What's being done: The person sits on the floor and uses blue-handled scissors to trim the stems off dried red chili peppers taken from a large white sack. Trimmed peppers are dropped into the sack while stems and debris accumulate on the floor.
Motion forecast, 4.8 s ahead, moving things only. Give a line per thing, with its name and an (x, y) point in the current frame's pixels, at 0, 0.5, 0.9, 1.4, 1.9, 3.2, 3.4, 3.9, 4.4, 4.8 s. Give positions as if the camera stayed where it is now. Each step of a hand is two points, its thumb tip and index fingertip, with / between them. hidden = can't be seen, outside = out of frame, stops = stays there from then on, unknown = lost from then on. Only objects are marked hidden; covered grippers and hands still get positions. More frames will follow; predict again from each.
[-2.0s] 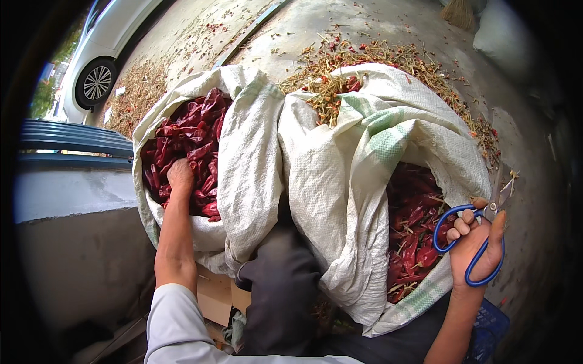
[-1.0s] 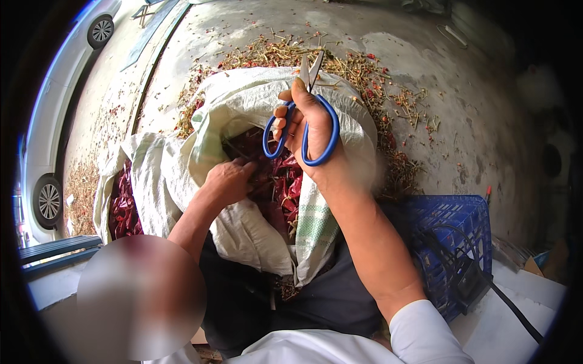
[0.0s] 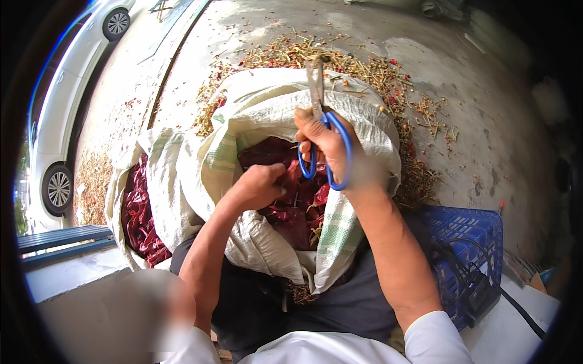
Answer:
blue-handled scissors: (321, 126) (316, 135) (316, 135) (299, 149) (285, 161) (351, 110) (328, 129) (291, 157) (287, 159) (287, 161)
handful of dried red chili peppers: hidden (276, 148) (286, 157) (242, 129) (243, 137) (269, 152) (257, 130) (237, 131) (244, 134) (231, 130)
left hand: (278, 190)/(282, 179) (270, 153)/(273, 140) (276, 163)/(279, 125) (247, 136)/(245, 133) (253, 137)/(251, 133) (273, 156)/(270, 151) (263, 135)/(262, 130) (237, 133)/(246, 122) (259, 135)/(255, 126) (243, 126)/(249, 123)
right hand: (296, 113)/(301, 131) (289, 135)/(304, 144) (292, 139)/(295, 139) (279, 153)/(305, 149) (278, 167)/(297, 158) (334, 95)/(325, 111) (302, 124)/(315, 133) (267, 165)/(298, 162) (271, 166)/(298, 161) (274, 155)/(278, 180)

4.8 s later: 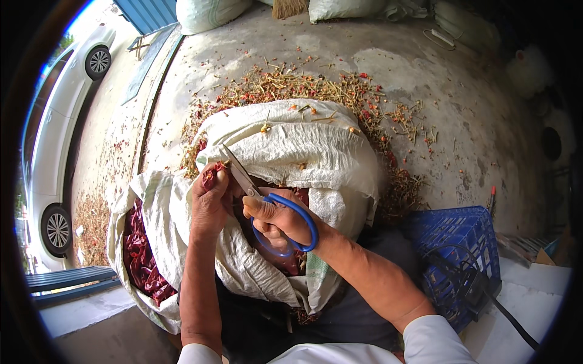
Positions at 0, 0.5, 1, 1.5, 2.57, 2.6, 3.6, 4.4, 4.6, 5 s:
blue-handled scissors: (261, 202) (276, 183) (261, 197) (262, 205) (282, 182) (281, 181) (267, 200) (319, 146) (323, 154) (317, 151)
handful of dried red chili peppers: (212, 177) (214, 179) (213, 183) (213, 183) (234, 188) (230, 186) (218, 176) (212, 187) (203, 189) (146, 230)
left hand: (222, 172)/(227, 167) (222, 175)/(226, 169) (223, 180)/(228, 173) (223, 181)/(226, 179) (246, 198)/(245, 186) (242, 196)/(242, 184) (235, 179)/(228, 170) (228, 184)/(234, 180) (212, 191)/(218, 188) (164, 230)/(151, 216)
right hand: (249, 200)/(257, 218) (255, 194)/(279, 178) (248, 215)/(271, 187) (243, 217)/(273, 205) (259, 191)/(292, 187) (259, 192)/(292, 188) (249, 210)/(278, 201) (336, 133)/(294, 149) (343, 124)/(306, 138) (327, 125)/(303, 142)

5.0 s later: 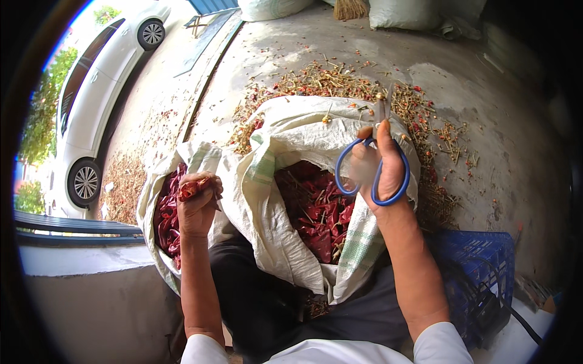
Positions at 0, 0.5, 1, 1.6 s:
left hand: (211, 192)/(201, 177) (240, 207)/(213, 190) (249, 177)/(249, 166) (180, 170)/(186, 157)
right hand: (389, 123)/(364, 135) (386, 127)/(361, 138) (371, 124)/(350, 139) (383, 118)/(360, 135)

